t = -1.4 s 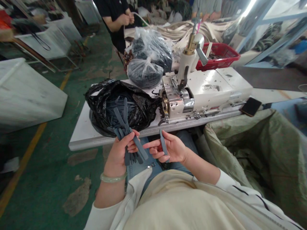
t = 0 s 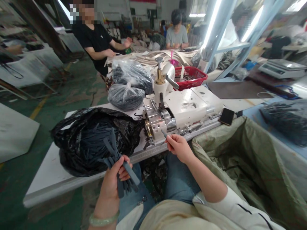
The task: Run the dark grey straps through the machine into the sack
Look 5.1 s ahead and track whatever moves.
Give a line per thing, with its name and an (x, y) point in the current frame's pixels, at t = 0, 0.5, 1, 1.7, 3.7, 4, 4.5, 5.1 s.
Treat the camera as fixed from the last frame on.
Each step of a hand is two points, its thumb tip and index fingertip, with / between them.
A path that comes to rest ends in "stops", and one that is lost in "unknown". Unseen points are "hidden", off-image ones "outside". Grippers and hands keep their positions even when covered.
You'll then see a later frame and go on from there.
bunch of dark grey straps: (119, 166) (118, 160) (123, 158) (137, 166) (124, 159) (127, 160) (145, 170) (131, 165)
dark grey strap: (166, 135) (164, 121) (206, 130) hidden hidden hidden hidden hidden
dark grey strap: (130, 172) (130, 167) (135, 167) (149, 172) (169, 121) (218, 134) hidden hidden
left hand: (125, 158)/(126, 162) (126, 154)/(127, 157) (131, 154)/(132, 157) (147, 160)/(150, 161) (136, 157)/(138, 157) (138, 158)/(141, 158) (158, 168)/(160, 169) (143, 161)/(145, 160)
right hand: (166, 136)/(166, 143) (164, 121)/(166, 127) (208, 134)/(203, 137) (143, 180)/(149, 183) (167, 118)/(168, 125) (218, 137)/(211, 141) (153, 143)/(150, 140) (159, 137)/(155, 137)

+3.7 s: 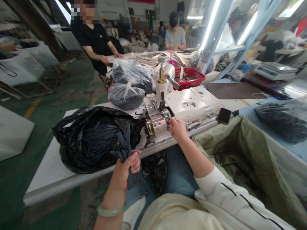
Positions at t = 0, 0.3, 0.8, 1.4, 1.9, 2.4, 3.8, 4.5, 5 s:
bunch of dark grey straps: (127, 155) (130, 156) (147, 166) (133, 161) (138, 161) (134, 161) (136, 160) (136, 170) (131, 165)
dark grey strap: (169, 119) (215, 132) hidden hidden hidden hidden hidden hidden hidden
dark grey strap: hidden hidden (155, 142) (156, 143) (157, 146) (155, 149) (217, 128) hidden hidden
dark grey strap: hidden hidden hidden hidden hidden hidden hidden (155, 136) (152, 148)
left hand: (138, 153)/(140, 153) (141, 154)/(143, 155) (160, 163)/(161, 164) (146, 156)/(147, 156) (149, 157)/(151, 160) (148, 159)/(145, 159) (147, 158)/(149, 158) (150, 164)/(151, 164) (142, 153)/(141, 156)
right hand: (167, 117)/(168, 123) (215, 134)/(209, 138) (155, 139)/(151, 137) (160, 134)/(156, 134) (160, 145)/(160, 145) (156, 145)/(154, 147) (213, 131)/(212, 134) (160, 125)/(155, 129) (160, 141)/(158, 144)

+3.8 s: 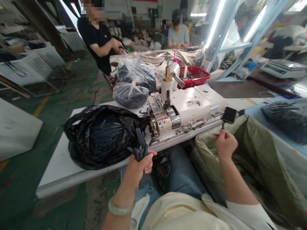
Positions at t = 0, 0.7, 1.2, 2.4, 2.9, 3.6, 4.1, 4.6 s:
bunch of dark grey straps: (142, 157) (143, 166) (138, 161) (135, 154) (136, 156) (157, 160) (148, 162) (151, 162)
dark grey strap: hidden (161, 134) (158, 145) (169, 119) (175, 117) hidden hidden hidden
dark grey strap: hidden hidden hidden hidden hidden (163, 146) (163, 143) (165, 134)
left hand: (154, 155)/(155, 155) (156, 160)/(157, 161) (149, 150)/(147, 153) (146, 148)/(145, 151) (147, 147)/(146, 150) (171, 159)/(168, 162) (160, 153)/(159, 156) (160, 153)/(162, 155)
right hand: (219, 130)/(217, 133) (165, 123)/(160, 126) (166, 138)/(163, 141) (169, 119)/(170, 125) (176, 114)/(176, 121) (168, 140)/(162, 143) (166, 131)/(161, 135) (164, 133)/(163, 138)

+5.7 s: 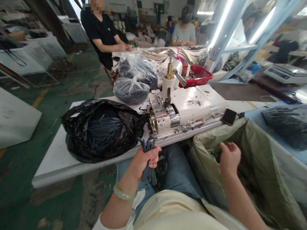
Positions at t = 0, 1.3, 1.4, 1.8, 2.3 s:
bunch of dark grey straps: (148, 156) (142, 159) (142, 157) (142, 157) (140, 155)
dark grey strap: hidden (160, 141) (160, 141) (167, 127) (168, 115)
left hand: (160, 149)/(160, 151) (155, 154)/(151, 158) (156, 152)/(151, 155) (155, 150)/(152, 156) (151, 148)/(150, 154)

